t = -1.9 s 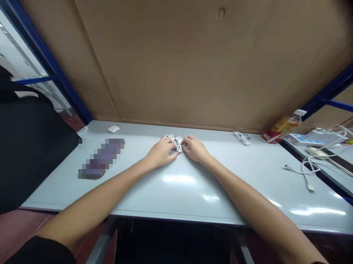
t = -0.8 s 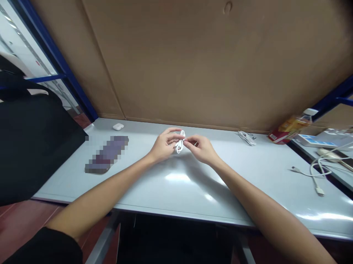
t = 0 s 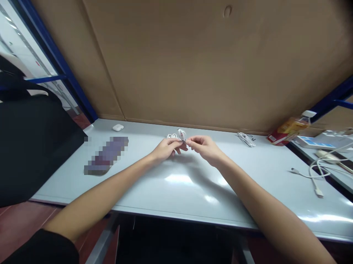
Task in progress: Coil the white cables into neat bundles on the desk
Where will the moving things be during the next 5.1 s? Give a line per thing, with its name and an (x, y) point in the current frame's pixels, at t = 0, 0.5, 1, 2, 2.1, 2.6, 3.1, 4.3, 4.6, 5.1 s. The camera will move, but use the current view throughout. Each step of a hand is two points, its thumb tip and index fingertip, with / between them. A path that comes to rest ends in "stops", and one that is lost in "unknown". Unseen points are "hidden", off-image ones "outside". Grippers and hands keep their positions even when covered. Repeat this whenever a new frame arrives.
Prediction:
coiled white cable: (182, 139) (183, 145) (184, 158) (185, 157) (187, 159) (191, 163) (232, 167) hidden hidden hidden
coiled white cable: (174, 136) (174, 136) (174, 136) (174, 136) (174, 136) (175, 139) (179, 144) (185, 143) (188, 140) (186, 140)
black twist tie: hidden hidden (188, 136) (211, 142) (212, 143) (214, 145) stops
left hand: (183, 142)/(187, 147) (187, 145)/(187, 148) (190, 155)/(188, 146) (187, 163)/(185, 157) (186, 164)/(187, 160) (177, 142)/(175, 146) (179, 150)/(175, 151) (182, 156)/(193, 137) (187, 145)/(189, 142) (185, 141)/(189, 138)
right hand: (186, 141)/(187, 149) (188, 144)/(186, 147) (192, 136)/(194, 142) (216, 144)/(218, 146) (218, 145)/(219, 147) (187, 163)/(182, 152) (223, 163)/(222, 156) (189, 142)/(187, 148) (191, 140)/(191, 148) (192, 140)/(191, 148)

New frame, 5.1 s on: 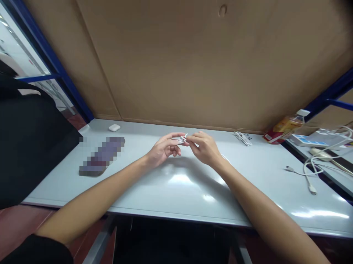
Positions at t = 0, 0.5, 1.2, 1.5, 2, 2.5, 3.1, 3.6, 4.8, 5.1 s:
coiled white cable: (182, 139) (178, 143) (176, 144) (169, 142) (167, 141) (175, 144) (197, 159) (220, 168) stops
coiled white cable: (166, 139) (166, 139) (166, 139) (166, 139) (166, 139) (166, 139) (166, 139) (176, 143) (181, 153) (176, 152)
black twist tie: hidden hidden (185, 140) (180, 143) (181, 143) (209, 144) (213, 145) stops
left hand: (181, 141)/(186, 137) (180, 135)/(182, 140) (178, 140)/(182, 139) (172, 133)/(172, 144) (165, 128)/(168, 144) (174, 133)/(178, 141) (184, 150)/(186, 151) (174, 148)/(168, 152) (183, 150)/(179, 152) (181, 143)/(174, 152)
right hand: (188, 139)/(187, 147) (181, 145)/(182, 153) (186, 142)/(183, 145) (184, 144)/(183, 149) (186, 145)/(185, 149) (213, 144)/(222, 151) (191, 156)/(191, 151) (196, 156)/(200, 153) (184, 155)/(187, 160) (183, 149)/(180, 153)

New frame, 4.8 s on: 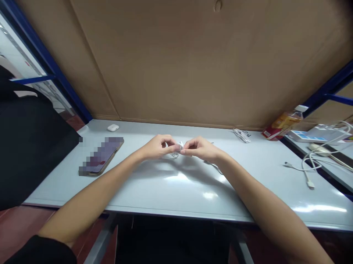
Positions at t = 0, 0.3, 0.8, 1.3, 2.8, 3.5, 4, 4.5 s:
coiled white cable: (176, 150) (174, 150) (175, 142) (181, 140) (177, 144) (182, 149) (193, 163) (206, 164)
black twist tie: hidden hidden hidden hidden (188, 140) (202, 134) (203, 138) (203, 138)
left hand: (181, 148)/(177, 151) (179, 141)/(173, 151) (178, 146)/(182, 143) (182, 146)/(182, 148) (172, 148)/(176, 152) (180, 152)/(182, 156) (191, 173)/(196, 162) (196, 185)/(209, 170)
right hand: (182, 153)/(185, 158) (181, 147)/(178, 152) (180, 141)/(179, 143) (182, 148)/(185, 154) (190, 140)/(190, 143) (209, 136)/(208, 139) (204, 154)/(203, 148) (208, 151)/(207, 147)

